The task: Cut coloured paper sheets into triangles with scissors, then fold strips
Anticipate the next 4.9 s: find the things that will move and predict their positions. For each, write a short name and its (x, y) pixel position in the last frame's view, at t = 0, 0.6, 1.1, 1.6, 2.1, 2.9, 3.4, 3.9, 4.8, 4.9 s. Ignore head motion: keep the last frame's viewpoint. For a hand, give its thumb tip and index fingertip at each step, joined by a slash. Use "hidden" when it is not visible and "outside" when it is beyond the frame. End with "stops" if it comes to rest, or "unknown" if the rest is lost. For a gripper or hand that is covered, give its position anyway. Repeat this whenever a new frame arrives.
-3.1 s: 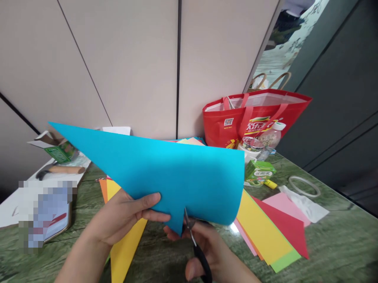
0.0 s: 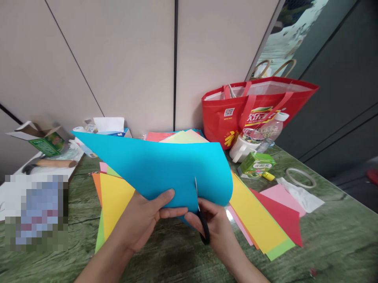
black-handled scissors: (200, 213) (201, 213) (202, 212) (202, 212) (203, 212) (204, 211) (207, 211) stops
blue triangular folded paper: (165, 169) (166, 170) (167, 171) (166, 170) (166, 171) (165, 174) (171, 179) stops
left hand: (177, 188)/(163, 166) (177, 190)/(165, 168) (178, 189)/(167, 168) (177, 190)/(168, 170) (179, 192)/(171, 171) (182, 195)/(174, 178) (185, 196)/(184, 194) stops
right hand: (184, 216)/(183, 210) (185, 218)/(187, 211) (187, 215)/(187, 211) (187, 214)/(187, 211) (190, 215)/(186, 212) (191, 214)/(188, 213) (198, 214)/(189, 207) (197, 209)/(187, 206) stops

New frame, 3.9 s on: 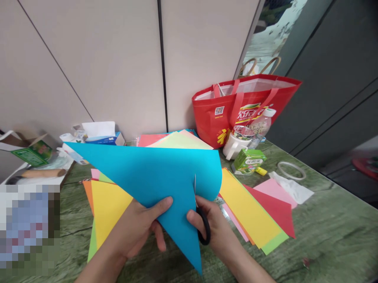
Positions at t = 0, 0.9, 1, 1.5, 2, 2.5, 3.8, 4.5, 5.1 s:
blue triangular folded paper: (161, 182) (162, 182) (162, 182) (162, 181) (158, 180) (162, 188) (165, 189) stops
left hand: (176, 198)/(174, 199) (175, 198)/(175, 197) (175, 198)/(175, 197) (176, 199)/(176, 197) (157, 189)/(154, 182) (158, 188)/(155, 173) (163, 189)/(156, 168) (162, 188)/(159, 172) (162, 189)/(158, 174)
right hand: (187, 211)/(180, 209) (185, 210)/(183, 213) (185, 210)/(183, 214) (186, 209)/(186, 215) (181, 216)/(180, 215) (186, 217)/(178, 208) (186, 211)/(179, 207) (185, 210)/(185, 214) (185, 209)/(187, 217)

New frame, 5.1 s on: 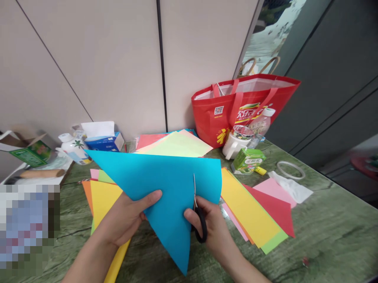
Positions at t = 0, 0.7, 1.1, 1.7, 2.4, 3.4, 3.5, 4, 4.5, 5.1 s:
black-handled scissors: (197, 209) (202, 206) (202, 206) (202, 206) (203, 204) (207, 202) (207, 202) (207, 201) stops
blue triangular folded paper: hidden (170, 196) (171, 196) (172, 196) (175, 196) (179, 198) (179, 198) (180, 198) (180, 198) (106, 197)
left hand: (161, 189)/(158, 174) (166, 192)/(165, 180) (167, 193)/(164, 177) (167, 192)/(164, 177) (168, 194)/(166, 178) (170, 196)/(169, 181) (169, 196)/(168, 181) (169, 195)/(167, 179) (169, 196)/(170, 182) (124, 179)/(116, 169)
right hand: (184, 209)/(186, 217) (190, 206)/(185, 199) (188, 206)/(184, 200) (189, 204)/(186, 203) (191, 206)/(186, 198) (194, 200)/(190, 196) (194, 199)/(190, 197) (193, 199)/(191, 200) (193, 199)/(192, 202) (197, 195)/(202, 185)

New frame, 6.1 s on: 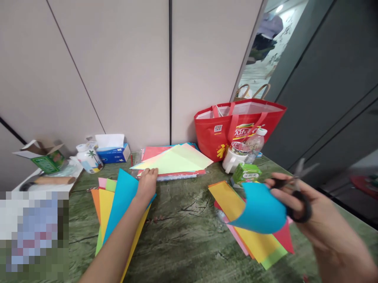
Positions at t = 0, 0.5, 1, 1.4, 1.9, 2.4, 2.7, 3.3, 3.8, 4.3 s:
black-handled scissors: (294, 189) (233, 178) (213, 193) (203, 198) (210, 200) (202, 209) (206, 207) (183, 235) (188, 233) (189, 231)
blue paper strip: (262, 209) (244, 221) (241, 231) stops
pale green folded paper: (172, 160) (171, 159) (170, 161) (160, 166) (170, 168) (166, 170) (171, 179) (162, 175) (169, 174) (170, 176)
left hand: (161, 178)/(160, 171) (154, 177)/(156, 174) (154, 169)/(153, 164) (143, 175)/(144, 170) (133, 176)/(117, 161) (176, 186)/(171, 174) (181, 191)/(177, 182) (164, 187)/(160, 177) (174, 195)/(167, 181) (176, 195)/(166, 177)
right hand: (272, 188)/(272, 178) (225, 181)/(228, 171) (207, 183)/(209, 188) (194, 192)/(199, 193) (202, 190)/(206, 188) (195, 199)/(197, 196) (191, 204)/(196, 203) (171, 252)/(174, 231) (175, 246)/(174, 232) (177, 245)/(176, 232)

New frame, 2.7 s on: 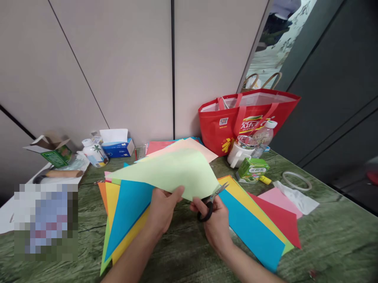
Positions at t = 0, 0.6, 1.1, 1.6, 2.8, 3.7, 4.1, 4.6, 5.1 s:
black-handled scissors: (210, 200) (187, 227) (192, 226) stops
pale green folded paper: (175, 172) (165, 167) (171, 167) (173, 169) (173, 170) (173, 170) (173, 170) (173, 171) (174, 176)
left hand: (185, 185)/(180, 176) (167, 180)/(163, 170) (178, 188)/(171, 175) (179, 188)/(170, 170) (179, 188)/(171, 171) (179, 188)/(168, 169) (179, 187)/(167, 169) (179, 188)/(169, 170) (181, 190)/(176, 177)
right hand: (195, 197)/(200, 196) (175, 242)/(178, 223) (180, 238)/(178, 224) (181, 236)/(180, 224) (181, 237)/(181, 223) (182, 234)/(183, 225) (181, 236)/(183, 226) (180, 231)/(183, 228) (180, 235)/(182, 221)

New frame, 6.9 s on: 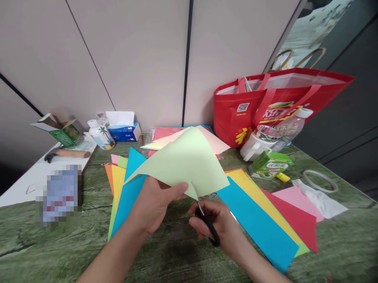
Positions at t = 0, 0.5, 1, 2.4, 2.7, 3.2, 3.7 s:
left hand: (190, 181)/(182, 159) (186, 176)/(175, 157) (189, 179)/(176, 159) (193, 185)/(180, 160) (193, 185)/(183, 165) (191, 182)/(179, 158) (191, 182)/(183, 171)
right hand: (187, 220)/(191, 218) (186, 238)/(186, 210) (189, 225)/(187, 207) (187, 222)/(190, 214) (188, 220)/(191, 215) (187, 221)/(192, 216) (191, 219)/(194, 203)

